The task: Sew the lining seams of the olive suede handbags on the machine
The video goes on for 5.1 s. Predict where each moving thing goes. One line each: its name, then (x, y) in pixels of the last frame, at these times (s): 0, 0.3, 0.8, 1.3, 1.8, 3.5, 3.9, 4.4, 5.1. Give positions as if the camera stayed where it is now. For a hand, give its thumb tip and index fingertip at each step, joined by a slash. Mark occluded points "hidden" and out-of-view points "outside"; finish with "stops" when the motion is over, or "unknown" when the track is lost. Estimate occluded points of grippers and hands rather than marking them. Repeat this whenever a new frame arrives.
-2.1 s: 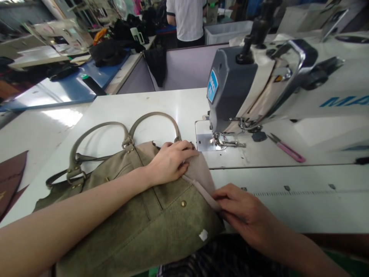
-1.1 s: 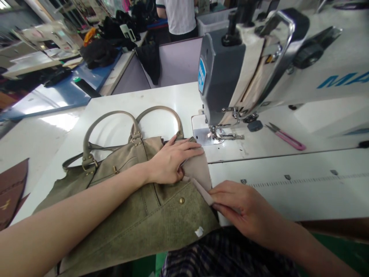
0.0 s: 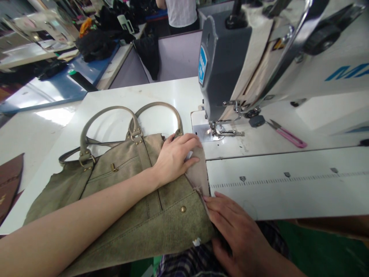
olive suede handbag with beige lining: (134, 197) (132, 198) (136, 195) (153, 160) (156, 160) (163, 179) (154, 200) (155, 197) (153, 197)
left hand: (198, 157)/(201, 144) (196, 150)/(196, 137) (198, 144)/(193, 140) (206, 127)/(210, 122) (204, 124)/(209, 119) unknown
right hand: (220, 229)/(199, 213) (216, 220)/(200, 219) (220, 215)/(201, 213) (226, 182)/(215, 191) (232, 181)/(213, 185) (235, 221)/(210, 221) (232, 216)/(210, 206) (226, 217)/(211, 207) (236, 235)/(212, 218)

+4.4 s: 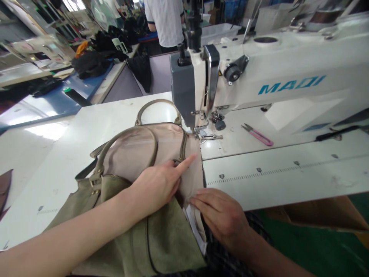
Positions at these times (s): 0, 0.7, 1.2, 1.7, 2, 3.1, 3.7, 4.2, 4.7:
olive suede handbag with beige lining: (138, 196) (137, 198) (145, 189) (144, 166) (143, 157) (132, 153) (137, 174) (131, 178) (132, 181)
left hand: (177, 179)/(190, 159) (185, 181)/(197, 170) (194, 192)/(203, 180) (191, 174)/(199, 165) (181, 149)/(182, 141) (176, 194)/(171, 200) (152, 213)/(171, 187) (177, 209)/(175, 196) (169, 203)/(173, 208)
right hand: (200, 208)/(190, 202) (210, 225)/(191, 213) (213, 205)/(201, 206) (212, 181)/(197, 184) (209, 173)/(200, 177) (201, 153)/(190, 151) (196, 180)/(183, 175) (203, 193)/(189, 195) (196, 175)/(186, 171)

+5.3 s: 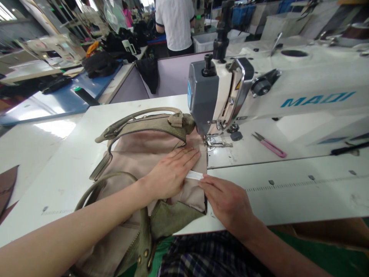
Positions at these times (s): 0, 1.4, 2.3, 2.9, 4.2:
olive suede handbag with beige lining: (144, 183) (154, 178) (155, 172) (156, 165) (156, 164)
left hand: (185, 177)/(201, 156) (190, 175)/(205, 154) (189, 168)/(203, 154) (222, 209)/(208, 193) (195, 194)/(206, 184)
right hand: (208, 187)/(199, 186) (223, 194)/(207, 192) (216, 174)/(205, 172) (216, 166)/(200, 158) (232, 196)/(207, 188)

